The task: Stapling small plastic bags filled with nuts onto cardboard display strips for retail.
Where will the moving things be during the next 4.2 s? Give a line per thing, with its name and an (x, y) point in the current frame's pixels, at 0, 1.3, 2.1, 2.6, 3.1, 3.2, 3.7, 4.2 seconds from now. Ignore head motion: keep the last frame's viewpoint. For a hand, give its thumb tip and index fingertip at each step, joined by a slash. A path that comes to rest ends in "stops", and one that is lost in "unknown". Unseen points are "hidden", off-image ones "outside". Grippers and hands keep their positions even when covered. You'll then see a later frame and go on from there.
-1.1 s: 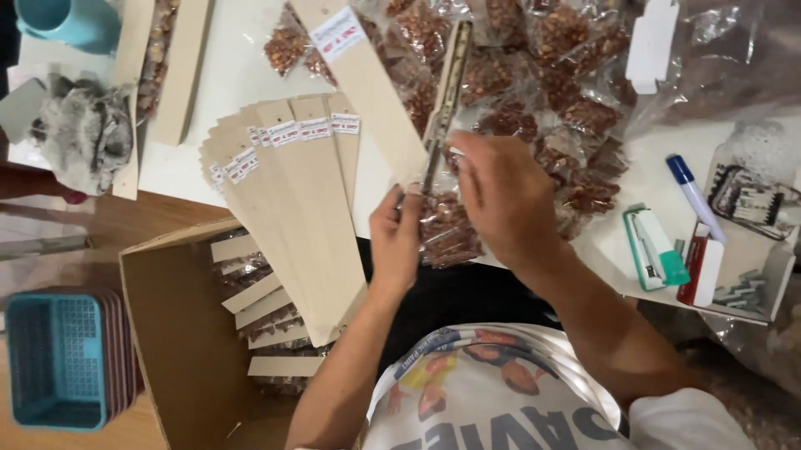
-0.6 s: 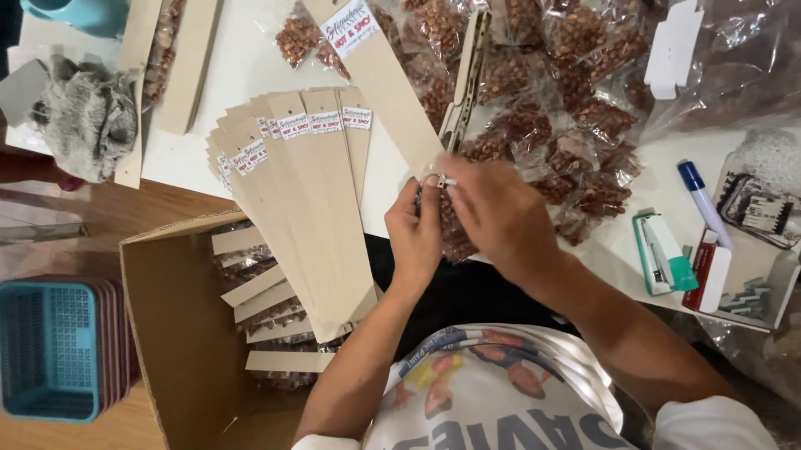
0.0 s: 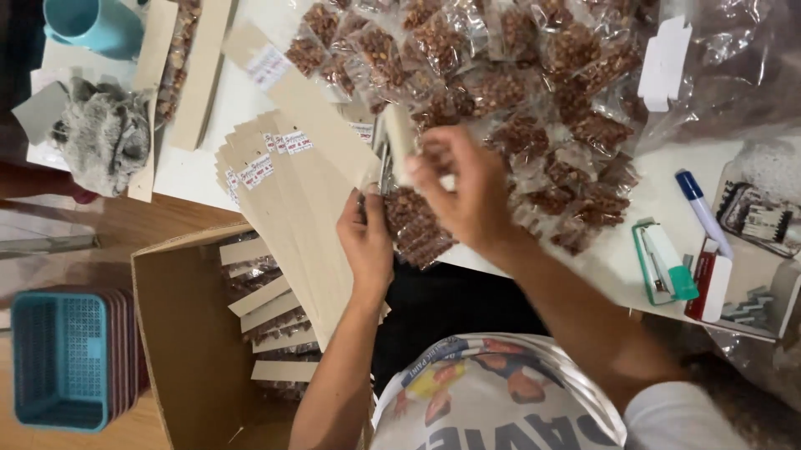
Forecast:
beige metal stapler: (396, 144) (409, 85) (412, 71) (414, 61) (503, 26) (488, 73) (442, 61) (499, 41)
labeled cardboard strip with nut bags: (347, 148) (374, 131) (360, 122) (398, 124) (391, 136) (399, 131) (418, 131) (414, 135)
small plastic bag of nuts: hidden hidden (376, 164) (416, 173) (413, 170) (417, 165) hidden hidden
small plastic bag of nuts: hidden hidden hidden hidden (452, 24) (447, 98) (430, 157) (428, 156)
left hand: (375, 193)/(388, 207) (384, 163)/(388, 189) (353, 151)/(381, 143) (395, 158)/(397, 188) (380, 149)/(374, 139) (380, 144)/(386, 136) (401, 144)/(408, 168) (396, 144)/(385, 136)
right hand: (422, 153)/(424, 136) (386, 73)/(381, 99) (382, 161)/(392, 166) (404, 47)/(393, 100) (461, 48)/(472, 38) (448, 94)/(451, 90) (425, 37)/(407, 69) (490, 62)/(506, 31)

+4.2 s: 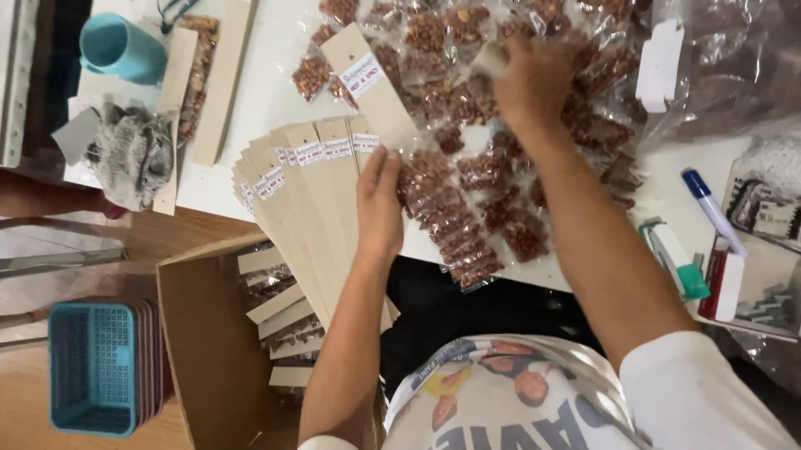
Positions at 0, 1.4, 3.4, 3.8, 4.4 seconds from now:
beige metal stapler: (491, 60) (468, 83) hidden (645, 48) (622, 133)
labeled cardboard strip with nut bags: (408, 153) (407, 179) (295, 377) (314, 356) (314, 356)
left hand: (394, 161)/(385, 153) (375, 157)/(378, 143) (362, 362)/(362, 351) (295, 324)/(297, 314) (388, 304)/(346, 285)
right hand: (483, 80)/(497, 51) (433, 109)/(437, 115) unknown

